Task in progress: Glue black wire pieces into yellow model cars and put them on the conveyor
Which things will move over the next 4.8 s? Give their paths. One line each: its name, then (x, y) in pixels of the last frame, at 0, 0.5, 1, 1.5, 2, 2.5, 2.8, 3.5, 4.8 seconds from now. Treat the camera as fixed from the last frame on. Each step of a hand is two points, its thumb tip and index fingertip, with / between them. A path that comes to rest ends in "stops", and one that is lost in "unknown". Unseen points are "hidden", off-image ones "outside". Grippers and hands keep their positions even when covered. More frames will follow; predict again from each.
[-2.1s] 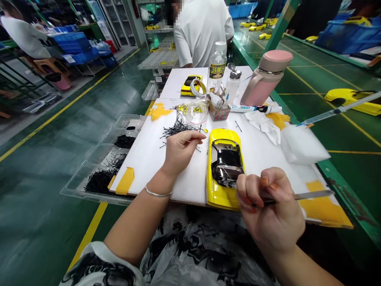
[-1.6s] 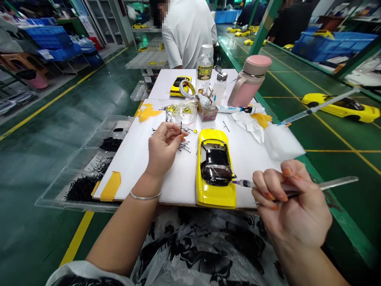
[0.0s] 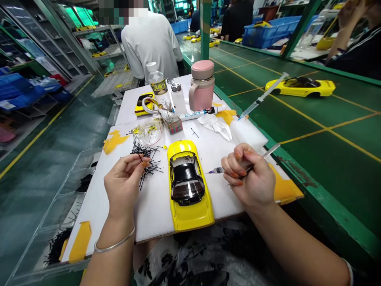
glue syringe with purple tip: (229, 169) (228, 172) (268, 140) (268, 117) stops
metal tweezers: (262, 157) (259, 159) (319, 136) (347, 84) (256, 275) (231, 214) (224, 213) (219, 212) (268, 168)
black wire piece: (141, 159) (141, 159) (140, 158) (163, 189) (200, 241) (200, 204) (196, 199) (198, 194) hidden
left hand: (147, 162)/(142, 157) (147, 161)/(142, 157) (145, 161)/(142, 157) (119, 192)/(116, 187) (193, 245)/(198, 244) (165, 212)/(163, 201) (164, 196)/(156, 180) (179, 199)/(161, 165) (182, 192)/(164, 166)
right hand: (242, 150)/(241, 159) (239, 154)/(240, 161) (298, 117)/(299, 128) (301, 83)/(294, 89) (207, 240)/(200, 244) (206, 203)/(202, 208) (202, 199)/(199, 203) (203, 197)/(200, 201) (253, 157)/(240, 170)

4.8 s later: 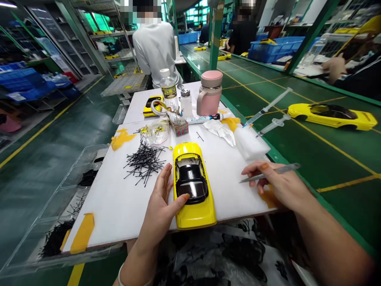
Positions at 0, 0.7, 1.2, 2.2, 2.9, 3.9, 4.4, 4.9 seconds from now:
metal tweezers: (271, 173) (219, 150) (219, 151) (221, 152) (236, 208) (234, 207) stops
right hand: (257, 162)/(244, 175) (207, 154)/(206, 156) (208, 155)/(206, 154) (210, 155)/(207, 155) (228, 200)/(215, 194) (227, 200)/(214, 195) (228, 197)/(214, 192) (230, 198)/(215, 194)

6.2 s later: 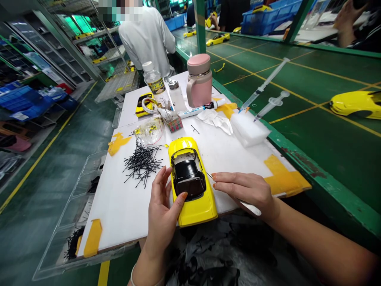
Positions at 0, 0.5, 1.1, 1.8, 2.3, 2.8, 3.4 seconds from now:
metal tweezers: (235, 196) (236, 196) (237, 191) (238, 187) (240, 179) stops
right hand: (226, 190)/(214, 187) (227, 188)/(215, 188) (227, 187)/(214, 188) (227, 182)/(215, 186) (223, 179)/(218, 181) stops

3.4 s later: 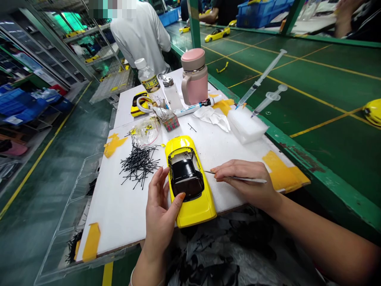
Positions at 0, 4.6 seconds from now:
yellow model car with black roof: (187, 179) (201, 165)
metal tweezers: (236, 177) (324, 105)
left hand: (181, 191)/(162, 169) (139, 168)/(142, 169)
right hand: (219, 177)/(215, 181) (278, 112)/(291, 96)

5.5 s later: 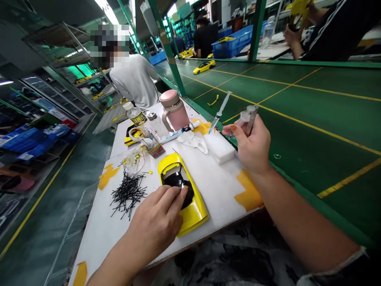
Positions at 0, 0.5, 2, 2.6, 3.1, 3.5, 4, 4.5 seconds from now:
glue syringe with purple tip: (245, 123) (227, 160) (187, 206) (199, 196) (197, 197) (202, 184) (206, 170) (206, 170)
metal tweezers: (251, 125) (245, 149) (207, 191) (218, 178) (211, 178) (218, 166) (226, 154) (221, 155)
left hand: (172, 205)/(187, 189) (171, 203)/(182, 184) (147, 185)/(151, 181) (146, 185)/(150, 181) (144, 185)/(149, 183) (146, 183)/(152, 183) (148, 184)/(149, 182) (148, 185)/(148, 182)
right hand: (229, 124)/(232, 119) (230, 156)/(224, 155) (194, 187)/(194, 196) (204, 175)/(206, 182) (193, 177)/(194, 192) unknown

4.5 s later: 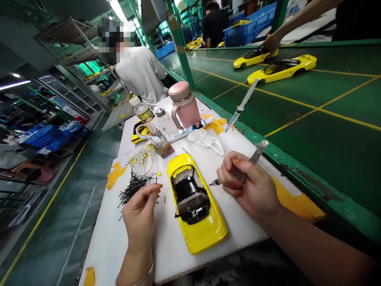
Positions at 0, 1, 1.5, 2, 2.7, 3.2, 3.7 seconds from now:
glue syringe with purple tip: (229, 179) (254, 129) stops
metal tweezers: (252, 162) (270, 107) hidden hidden (235, 222) (224, 223) (220, 224)
black wire piece: (157, 181) (153, 182) (165, 210) (190, 266) (207, 218) (202, 214) (202, 209)
left hand: (157, 190)/(157, 187) (152, 188)/(153, 186) (167, 274)/(181, 262) (181, 280)/(182, 273) (170, 226)/(167, 219) (173, 218)/(162, 200) (184, 218)/(169, 188)
right hand: (231, 160)/(231, 170) (246, 103)/(245, 117) unknown

